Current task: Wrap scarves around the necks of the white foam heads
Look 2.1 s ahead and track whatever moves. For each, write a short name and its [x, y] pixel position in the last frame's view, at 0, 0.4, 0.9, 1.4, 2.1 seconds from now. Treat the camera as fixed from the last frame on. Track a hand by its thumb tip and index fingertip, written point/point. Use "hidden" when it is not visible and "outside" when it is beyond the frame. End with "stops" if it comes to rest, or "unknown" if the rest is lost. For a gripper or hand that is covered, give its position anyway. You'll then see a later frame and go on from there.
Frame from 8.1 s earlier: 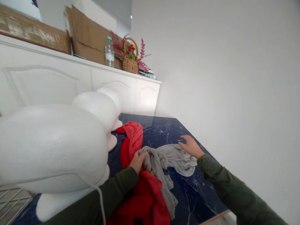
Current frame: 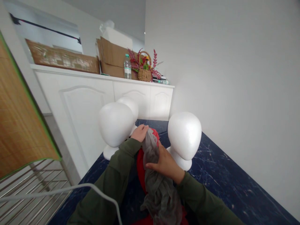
gray scarf: [157, 178] [160, 163] [189, 176] [187, 175] [181, 166]
left hand: [147, 126]/[147, 132] [165, 135]/[165, 130] [177, 157]/[172, 126] [172, 143]/[174, 137] [157, 128]/[158, 123]
right hand: [147, 166]/[158, 141] [166, 146]/[163, 144] [210, 133]/[199, 136] [219, 137]/[199, 138] [226, 132]/[216, 128]

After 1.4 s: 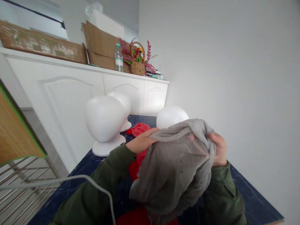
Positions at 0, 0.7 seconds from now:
gray scarf: [174, 167] [168, 159]
left hand: [161, 138]/[164, 132] [146, 122]/[146, 117]
right hand: [206, 131]/[188, 132] [213, 126]/[204, 123]

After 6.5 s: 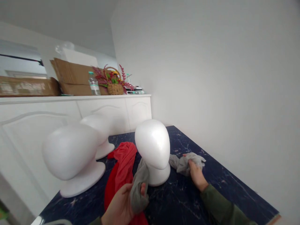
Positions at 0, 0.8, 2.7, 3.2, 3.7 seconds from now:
white foam head: [153, 149] [153, 149] [172, 134] [175, 127] [178, 122]
gray scarf: [142, 175] [161, 179] [152, 168] [160, 162] [165, 157]
left hand: [137, 186]/[143, 183] [159, 189]/[160, 172] [144, 174]/[145, 161] [148, 180]/[151, 172] [148, 179]/[152, 175]
right hand: [189, 159]/[185, 158] [159, 174]/[152, 175] [178, 151]/[172, 151] unknown

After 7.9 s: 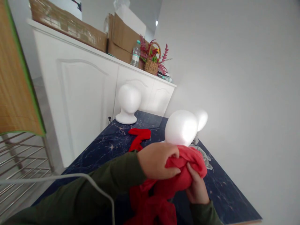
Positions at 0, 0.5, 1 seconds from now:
coral red scarf: [176, 176] [195, 191] [175, 172]
left hand: [178, 174]/[178, 160] [170, 176]/[175, 168] unknown
right hand: [187, 163]/[184, 154] [216, 171]/[212, 167] [204, 177]/[196, 173]

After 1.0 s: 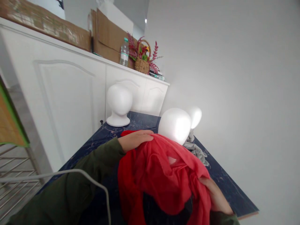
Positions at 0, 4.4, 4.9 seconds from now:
coral red scarf: [169, 175] [167, 166] [162, 161]
right hand: [198, 178]/[190, 173] [182, 141]/[179, 141] [177, 159]/[177, 157]

